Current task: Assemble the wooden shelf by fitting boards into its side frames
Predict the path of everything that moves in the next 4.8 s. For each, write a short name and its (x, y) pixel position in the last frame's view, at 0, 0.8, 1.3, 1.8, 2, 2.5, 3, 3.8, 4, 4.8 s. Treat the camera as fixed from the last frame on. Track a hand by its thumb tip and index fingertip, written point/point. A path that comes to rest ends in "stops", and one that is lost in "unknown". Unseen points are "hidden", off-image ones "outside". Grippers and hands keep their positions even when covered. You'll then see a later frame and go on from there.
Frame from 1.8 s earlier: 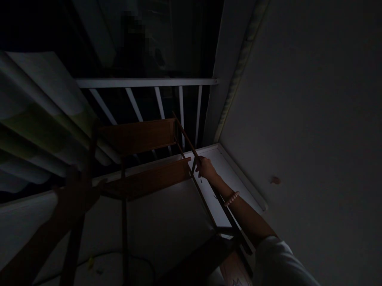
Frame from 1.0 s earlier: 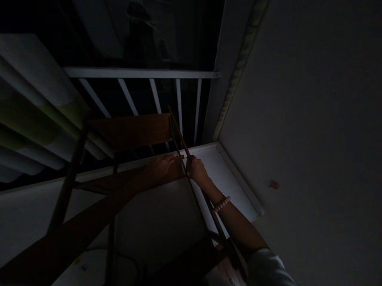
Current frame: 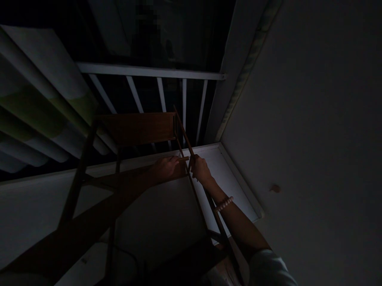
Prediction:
wooden shelf frame: (144, 189) (143, 190) (146, 192) (145, 194) (146, 194) (151, 198) (152, 197) (151, 196) (148, 199) (147, 203)
wooden shelf board: (142, 176) (141, 177) (142, 175) (141, 177) (143, 177) (145, 179) (147, 178) (152, 176) (152, 176) (155, 176)
left hand: (178, 162)/(179, 161) (180, 161)/(181, 161) (184, 166)/(185, 160) (186, 168)/(185, 164) (185, 167)/(186, 164) (184, 166)/(184, 165) (181, 165)/(184, 163) (93, 176)/(86, 163) (78, 196)/(79, 187) (87, 202)/(93, 194)
right hand: (194, 162)/(191, 163) (192, 160)/(191, 161) (191, 164)/(190, 165) (191, 161)/(190, 163) (191, 162)/(191, 161) (185, 154)/(193, 153) (184, 162)/(181, 158) (186, 160)/(186, 164) stops

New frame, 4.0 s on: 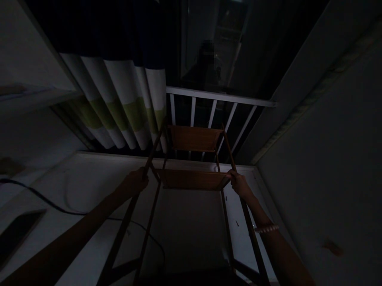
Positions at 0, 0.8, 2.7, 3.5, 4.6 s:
wooden shelf frame: (190, 199) (189, 202) (197, 200) hidden (199, 192)
small screw: hidden hidden hidden (129, 197) (150, 170)
left hand: (147, 178)/(147, 171) (152, 184)/(155, 180) (132, 236)/(131, 234) (125, 200)/(129, 201) (148, 170)/(152, 172)

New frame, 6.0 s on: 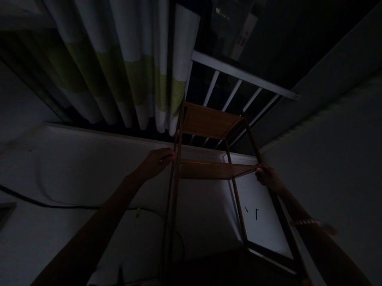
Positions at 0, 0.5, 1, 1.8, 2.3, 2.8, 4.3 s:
left hand: (175, 157)/(174, 161) (175, 157)/(174, 159) (175, 157)/(175, 159) (176, 157)/(180, 155) (175, 161)/(183, 158) (177, 160)/(182, 160) (175, 160)/(172, 163)

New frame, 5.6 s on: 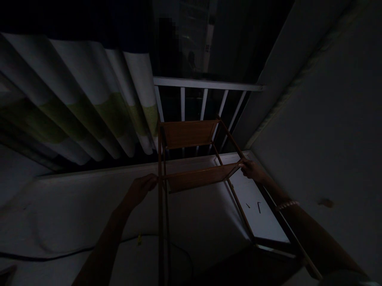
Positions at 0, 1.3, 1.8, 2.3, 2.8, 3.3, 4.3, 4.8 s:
wooden shelf frame: (200, 192) (200, 191) (201, 189) (203, 190) (200, 187) (198, 184) (197, 187) (201, 190)
left hand: (156, 178)/(155, 186) (175, 175)/(175, 175) (176, 175)/(175, 176) (159, 169)/(159, 157) unknown
right hand: (238, 164)/(240, 167) (237, 163)/(237, 166) (194, 175)/(195, 162) (183, 179)/(183, 175) (183, 179)/(184, 176) (186, 180)/(186, 178) stops

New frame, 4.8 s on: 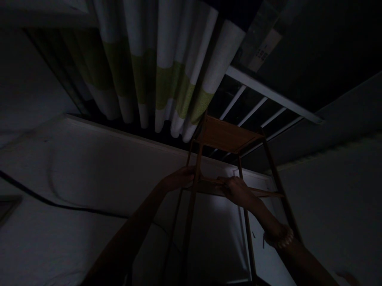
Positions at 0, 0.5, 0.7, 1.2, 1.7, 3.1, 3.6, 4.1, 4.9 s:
left hand: (195, 178)/(200, 177) (195, 176)/(200, 175) (194, 177)/(193, 172) (194, 178)/(193, 182) (195, 177)/(193, 181) (187, 176)/(192, 178) (193, 176)/(190, 180) (194, 176)/(193, 178) (191, 178)/(192, 178)

